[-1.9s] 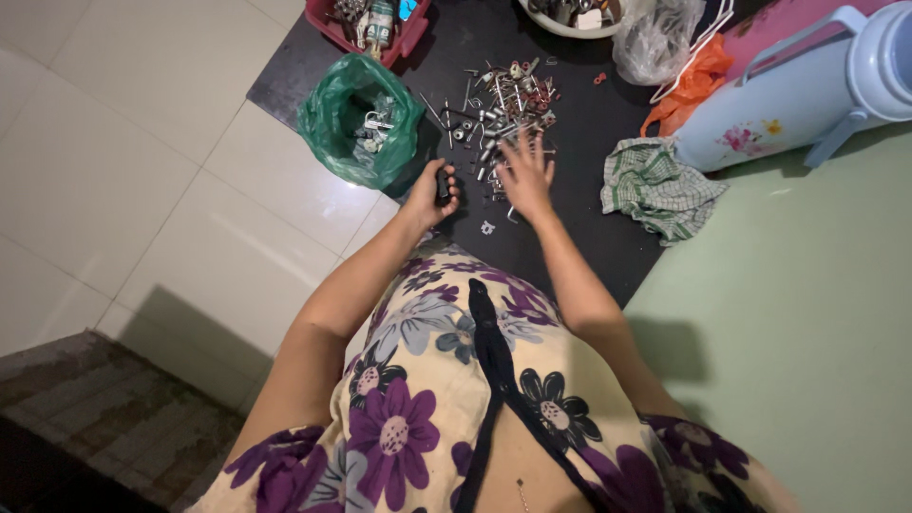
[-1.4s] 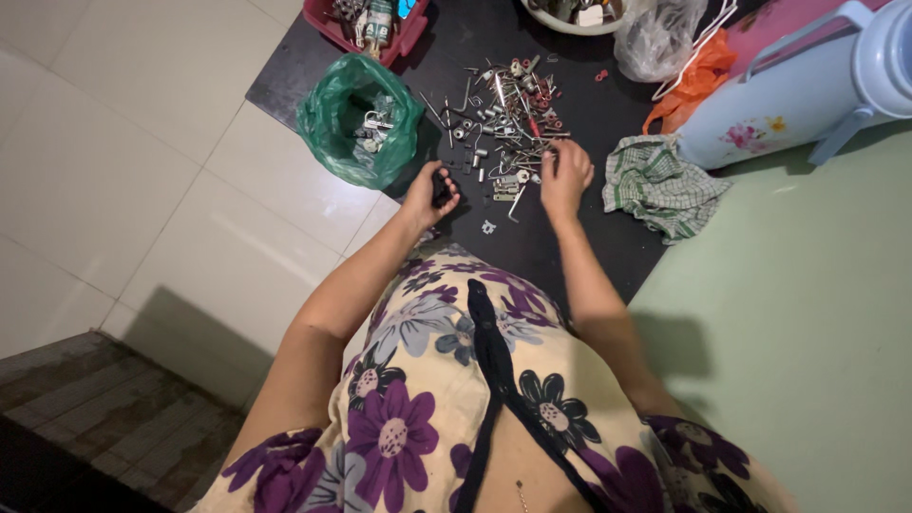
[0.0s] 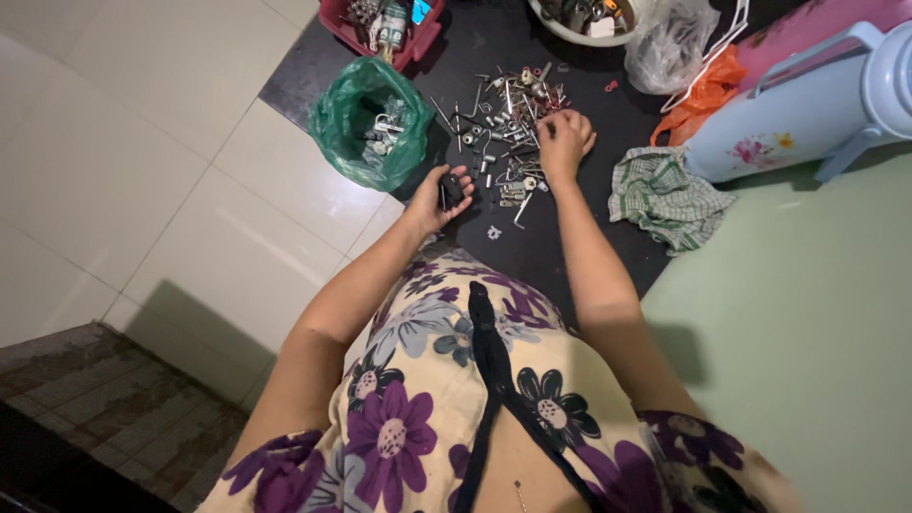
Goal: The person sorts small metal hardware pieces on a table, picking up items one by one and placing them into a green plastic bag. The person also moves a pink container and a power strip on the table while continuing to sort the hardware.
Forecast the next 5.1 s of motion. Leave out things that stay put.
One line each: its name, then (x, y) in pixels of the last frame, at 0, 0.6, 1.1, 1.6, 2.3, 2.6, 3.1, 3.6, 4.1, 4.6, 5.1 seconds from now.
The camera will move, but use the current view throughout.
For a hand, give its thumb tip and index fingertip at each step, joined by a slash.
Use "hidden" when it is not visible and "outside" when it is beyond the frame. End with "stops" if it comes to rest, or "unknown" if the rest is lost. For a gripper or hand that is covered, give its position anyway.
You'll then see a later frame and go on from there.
bunch of dark hardware pieces: (450, 191) (474, 174) (457, 190) (450, 193) (468, 182) (482, 179) (480, 166) (475, 168) (460, 180) (450, 186) (468, 163)
left hand: (446, 167)/(463, 169) (470, 149)/(489, 154) (458, 166)/(466, 174) (452, 168)/(458, 176) (473, 156)/(483, 161) (497, 151)/(499, 154) (504, 157)/(504, 161) (481, 137)/(496, 146) (462, 153)/(471, 163) (452, 161)/(459, 167) (459, 134)/(479, 144)
right hand: (541, 127)/(545, 125) (526, 144)/(521, 147) (504, 139)/(507, 125) (506, 126)/(513, 125) (521, 131)/(516, 136) (519, 136)/(514, 138) (532, 139)/(528, 140) (522, 145)/(517, 145) (512, 142)/(510, 132) (512, 130)/(510, 125) (488, 148)/(485, 138)

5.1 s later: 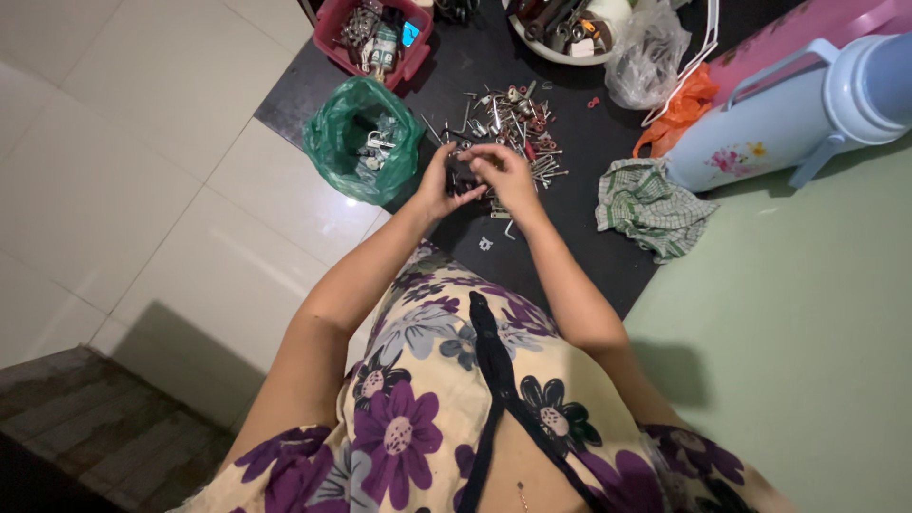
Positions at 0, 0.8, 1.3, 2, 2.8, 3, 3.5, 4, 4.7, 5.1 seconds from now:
bunch of dark hardware pieces: (460, 174) (444, 186) (452, 180) (465, 180) (450, 195) (448, 199) stops
left hand: (450, 146)/(470, 155) (444, 160)/(454, 172) (446, 153)/(458, 165) (465, 156)/(478, 158) (451, 171)/(458, 181) (449, 175)/(454, 184) stops
right hand: (479, 158)/(476, 149) (546, 82)/(554, 61) (546, 90)/(551, 91) (517, 149)/(514, 152) (531, 156)/(533, 152) (540, 130)/(544, 116) (540, 133)/(543, 129) (528, 139)/(535, 133) (528, 135)/(538, 125) (530, 131)/(535, 127)

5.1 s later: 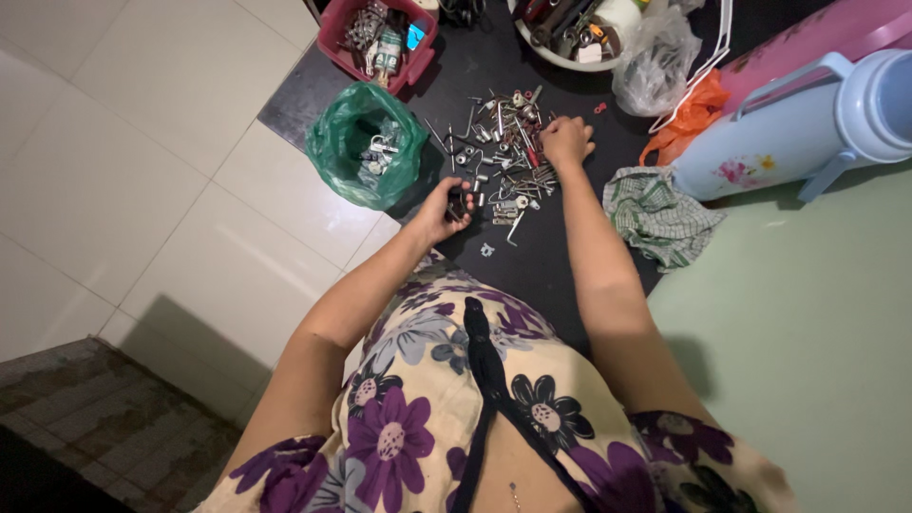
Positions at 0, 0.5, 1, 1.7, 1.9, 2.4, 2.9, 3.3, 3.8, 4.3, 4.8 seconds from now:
bunch of dark hardware pieces: (457, 204) (473, 190) (468, 202) (455, 196) (459, 198) (456, 203) (452, 204) (449, 213) (469, 214) (463, 216) (461, 215)
left hand: (458, 181)/(464, 188) (475, 164)/(484, 170) (468, 174)/(476, 185) (451, 172)/(460, 176) (455, 175)/(463, 180) (452, 180)/(460, 183) (447, 180)/(456, 183) (445, 188)/(453, 192) (468, 190)/(476, 195) (460, 194)/(468, 197) (457, 193)/(465, 196)
right hand: (545, 135)/(550, 130) (523, 141)/(517, 141) (520, 143)/(524, 130) (538, 140)/(547, 121) (500, 143)/(507, 117) (509, 120)/(519, 100) (448, 118)/(444, 93) (435, 117)/(431, 93) (503, 145)/(512, 126) (513, 140)/(508, 128) (502, 126)/(505, 111)

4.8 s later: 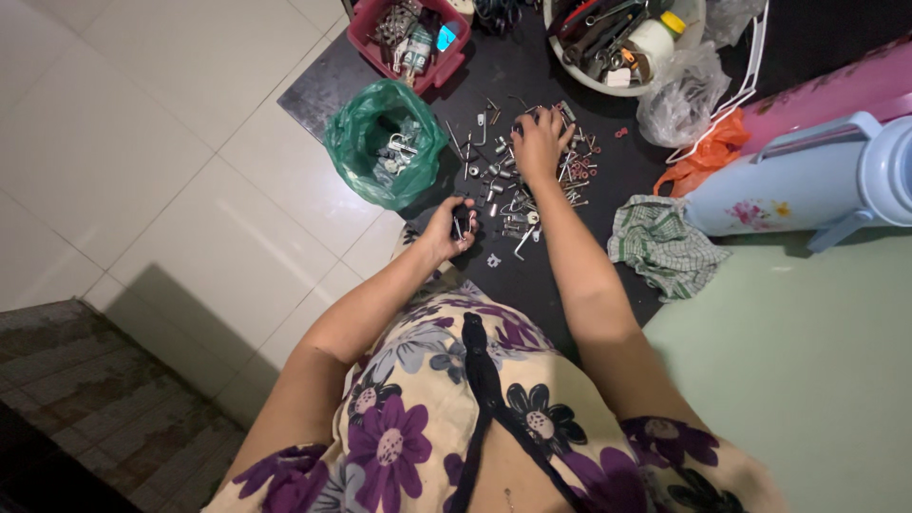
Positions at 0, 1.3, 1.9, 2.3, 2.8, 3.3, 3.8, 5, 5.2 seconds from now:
bunch of dark hardware pieces: (462, 221) (467, 212) (463, 214) (460, 216) (459, 216) (459, 217) (460, 218) (495, 184) (490, 187)
left hand: (461, 198)/(468, 203) (466, 187)/(478, 196) (462, 189)/(474, 197) (461, 193)/(473, 199) (460, 193)/(471, 199) (461, 194)/(472, 201) (460, 194)/(472, 200) (511, 160)/(514, 165) (503, 163)/(507, 164)
right hand: (513, 137)/(517, 123) (511, 177)/(519, 161) (519, 164)/(525, 157) (517, 145)/(518, 126) (516, 145)/(520, 142) (517, 151)/(529, 138) (515, 160)/(526, 151) (524, 159)/(518, 157) (527, 158)/(520, 158)

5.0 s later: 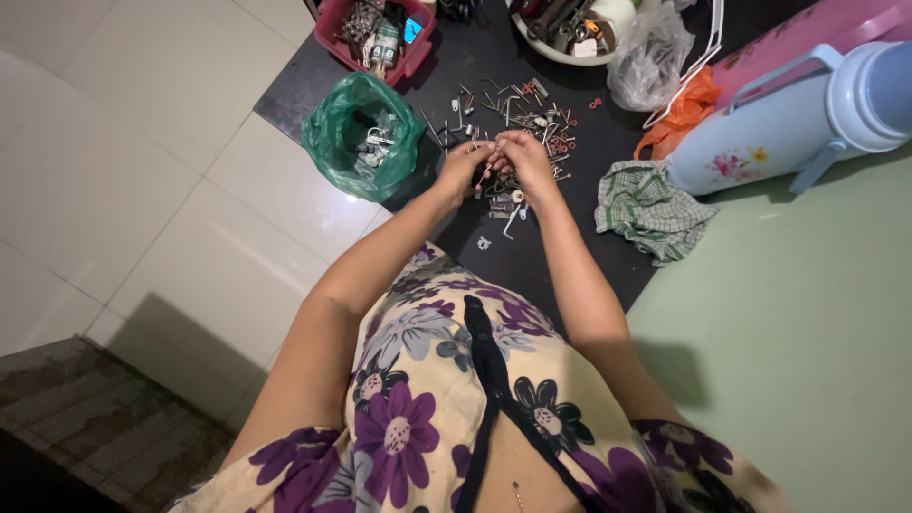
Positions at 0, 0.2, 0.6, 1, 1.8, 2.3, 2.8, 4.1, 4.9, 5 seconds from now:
bunch of dark hardware pieces: (477, 171) (473, 174) (472, 174) (466, 181) (441, 188) (436, 203) (429, 218) (481, 204) (481, 199) (481, 195)
bent silver wire hook: hidden hidden hidden hidden hidden hidden (549, 170) (499, 175) (490, 203) (490, 199)
left hand: (490, 145)/(494, 149) (483, 149)/(487, 150) (482, 145)/(486, 153) (460, 154)/(481, 163) (436, 158)/(449, 167) (436, 177)/(445, 183) (428, 188)/(440, 198) (479, 165)/(495, 180) (482, 178)/(494, 180) (483, 175)/(494, 176)
right hand: (503, 142)/(497, 141) (506, 141)/(499, 142) (501, 145)/(499, 144) (491, 151)/(492, 140) (515, 185)/(513, 178) (506, 186)/(503, 175) (558, 154)/(558, 154) (512, 169)/(509, 173) (519, 197)/(514, 194) (529, 196)/(525, 194)

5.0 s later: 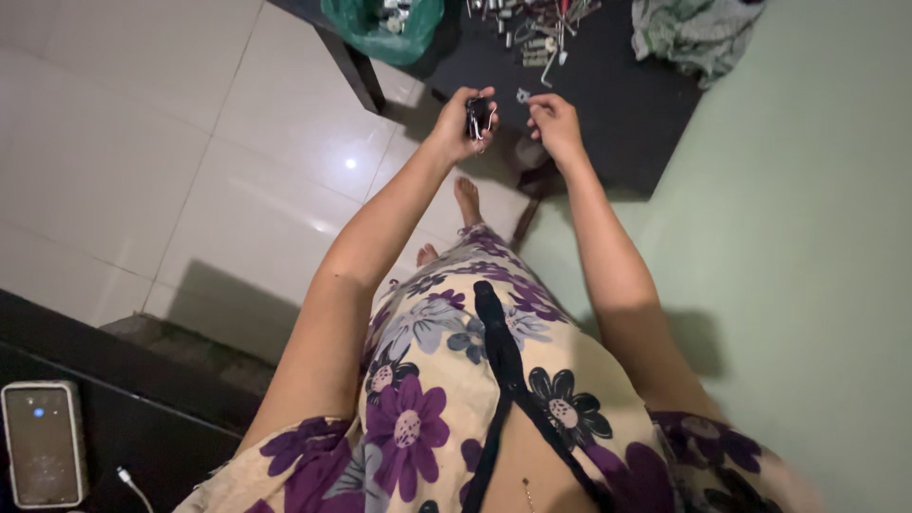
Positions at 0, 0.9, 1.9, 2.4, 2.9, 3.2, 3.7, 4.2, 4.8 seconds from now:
bunch of dark hardware pieces: (477, 117) (474, 89) (479, 94) (472, 96) (484, 88) (455, 90) (336, 114) (306, 91) (298, 78)
left hand: (475, 92)/(489, 91) (471, 60)/(482, 60) (476, 66)/(486, 69) (468, 69)/(478, 70) (480, 56)/(493, 60) (445, 64)/(461, 67) (312, 93)/(324, 86) (276, 82)/(283, 71) (270, 72)/(275, 57)
right hand: (533, 106)/(528, 103) (518, 61)/(516, 42) (513, 67)/(515, 58) (514, 60)/(519, 54) (512, 53)/(505, 61) (472, 54)/(467, 62) (354, 21)/(349, 7) (317, 103)/(325, 87) (333, 18)/(324, 8)

